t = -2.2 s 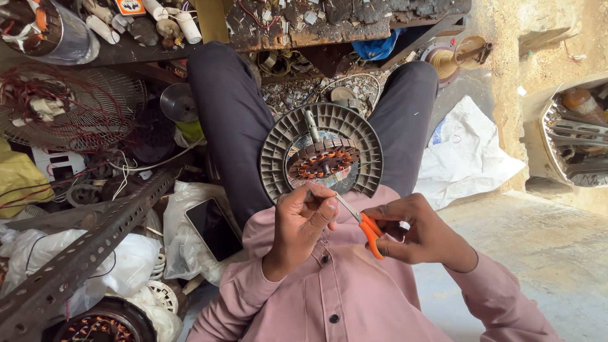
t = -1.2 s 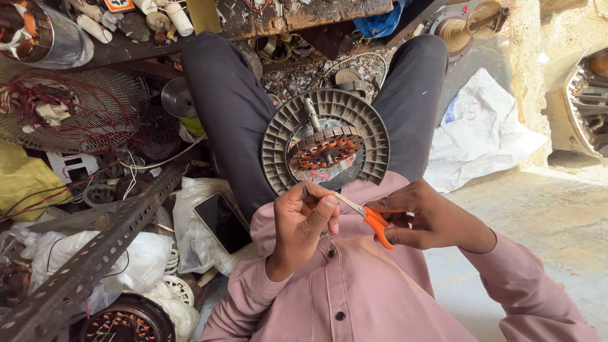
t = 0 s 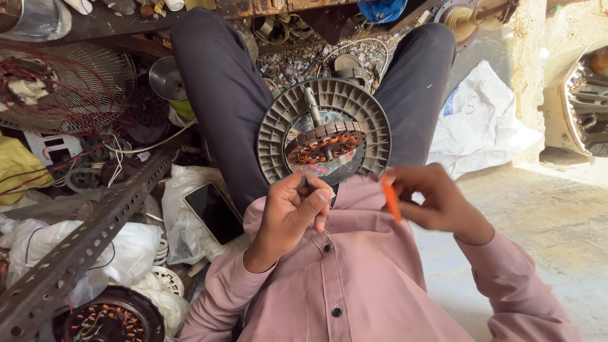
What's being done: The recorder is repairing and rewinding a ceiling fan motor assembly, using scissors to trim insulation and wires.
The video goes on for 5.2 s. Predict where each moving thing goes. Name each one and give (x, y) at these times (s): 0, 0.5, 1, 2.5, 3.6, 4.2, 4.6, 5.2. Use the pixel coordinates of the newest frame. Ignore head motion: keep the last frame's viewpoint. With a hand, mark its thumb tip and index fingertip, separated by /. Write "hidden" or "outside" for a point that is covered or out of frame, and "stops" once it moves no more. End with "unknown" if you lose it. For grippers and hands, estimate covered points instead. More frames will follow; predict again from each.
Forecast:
orange-handled scissors: (389, 195) (372, 149) (372, 149) (372, 149) (372, 149) (372, 149) (379, 164) (377, 162)
copper-wound fan stator with shaft: (325, 144) (325, 144) (325, 144) (325, 145) (334, 152) (326, 148) (332, 153) (332, 153)
small white insulation paper piece: (332, 194) (350, 174) (368, 155) hidden hidden hidden hidden hidden
left hand: (325, 192)/(328, 198) (325, 181)/(322, 175) (331, 139)/(323, 105) (307, 142)/(305, 124) (309, 129)/(311, 125) (280, 119)/(287, 99) (284, 2)/(278, 3) (290, 2)/outside
right hand: (389, 204)/(381, 182) (349, 184)/(352, 169) (366, 157)/(377, 153) (331, 143)/(322, 133) (329, 139)/(358, 127) (356, 155)/(358, 145) (376, 167)/(379, 144) (373, 174)/(380, 149)

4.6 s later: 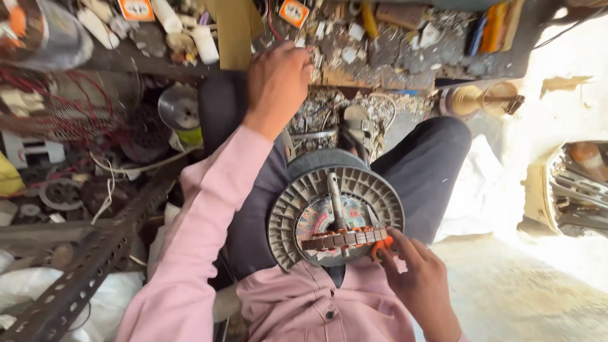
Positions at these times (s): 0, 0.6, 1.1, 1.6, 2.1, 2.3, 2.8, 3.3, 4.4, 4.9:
orange-handled scissors: (382, 245) (378, 237) (374, 234) (383, 214) (377, 249) (372, 275) (363, 307) (364, 300) (378, 247) (387, 249)
small white insulation paper piece: hidden hidden hidden hidden (263, 228) (312, 324) outside (340, 332) (347, 315) (368, 322)
left hand: (310, 68)/(304, 68) (313, 63)/(320, 62) (314, 62)/(320, 58) (305, 69)/(308, 55) (265, 231)/(263, 227) (321, 331)/(310, 314) outside/(336, 341) outside/(339, 331) (343, 313)/(339, 310) (363, 320)/(360, 311)
right hand: (381, 252)/(387, 230) (375, 254)/(385, 230) (373, 254)/(383, 229) (388, 220)/(382, 211) unknown

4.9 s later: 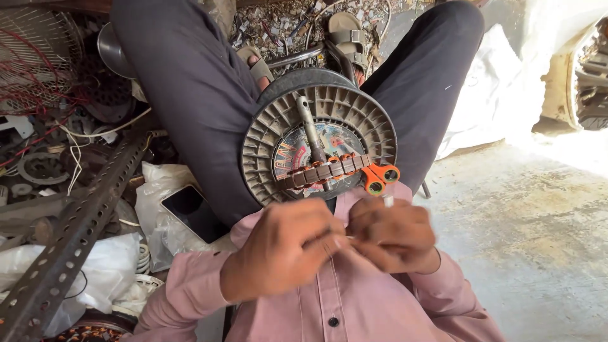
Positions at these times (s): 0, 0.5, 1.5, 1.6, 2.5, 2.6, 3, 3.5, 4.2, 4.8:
copper-wound fan stator with shaft: (325, 171) (326, 170) (313, 171) (314, 171) (312, 164) (309, 165) (320, 165) (321, 161) (322, 168) (322, 168)
left hand: (341, 235)/(338, 228) (321, 173)/(315, 148) (300, 181)/(294, 163) (300, 180)/(294, 163) (292, 183)/(293, 154) (291, 183)/(292, 152) (303, 175)/(302, 154) (302, 164)/(300, 148) outside outside
right hand: (357, 229)/(366, 230) (356, 184)/(360, 187) (329, 178)/(322, 176) (328, 179)/(320, 176) (324, 181)/(317, 169) (323, 184)/(327, 168) (330, 176)/(364, 150) (311, 183)/(329, 178) (378, 178)/(381, 162) (377, 186)/(380, 162)

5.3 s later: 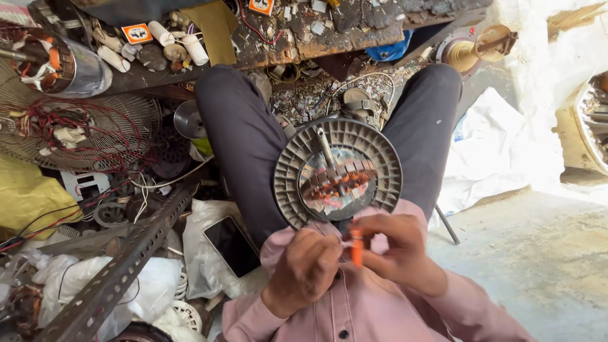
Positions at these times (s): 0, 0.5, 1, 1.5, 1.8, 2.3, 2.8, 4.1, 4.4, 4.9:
orange-handled scissors: (356, 243) (351, 248) (353, 254) (352, 251) (355, 248) (355, 252) (357, 248) (368, 187) stops
small white insulation paper piece: (345, 244) (335, 239) (325, 234) (321, 234) (324, 231) (324, 232) (323, 230) hidden (372, 190) (337, 181)
left hand: (331, 247)/(336, 243) (332, 254)/(334, 248) (325, 240)/(314, 232) (318, 239)/(308, 232) (321, 235)/(312, 229) (322, 233)/(313, 233) (320, 234)/(311, 231) (335, 223)/(326, 218) (334, 185)/(325, 164) (318, 179)/(311, 155)
right hand: (355, 248)/(360, 230) (347, 254)/(349, 235) (354, 287)/(343, 253) (362, 275)/(345, 246) (367, 269)/(348, 243) (364, 275)/(351, 244) (370, 270)/(354, 240) (342, 228)/(351, 223) (374, 193)/(384, 188) (350, 180)/(346, 176)

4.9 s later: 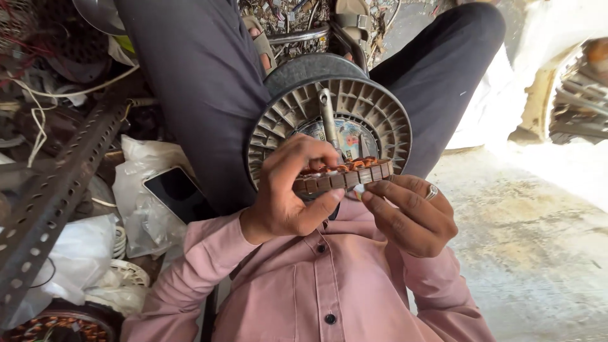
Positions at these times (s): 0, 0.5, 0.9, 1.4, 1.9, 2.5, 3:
copper-wound fan stator with shaft: (342, 176) (345, 175) (346, 175) (346, 177) (352, 171) (357, 173) (349, 182)
left hand: (338, 189)/(333, 157) (340, 187)/(337, 170) (340, 190)/(337, 167) (342, 195)/(334, 166) (343, 164)/(336, 154) (346, 182)/(351, 160) (353, 195)/(336, 183)
right hand: (374, 188)/(372, 188) (365, 187)/(364, 187) (369, 190)/(361, 186) (364, 194)/(382, 172) (367, 179)/(403, 162) (353, 187)/(371, 194) (399, 168)/(398, 163)

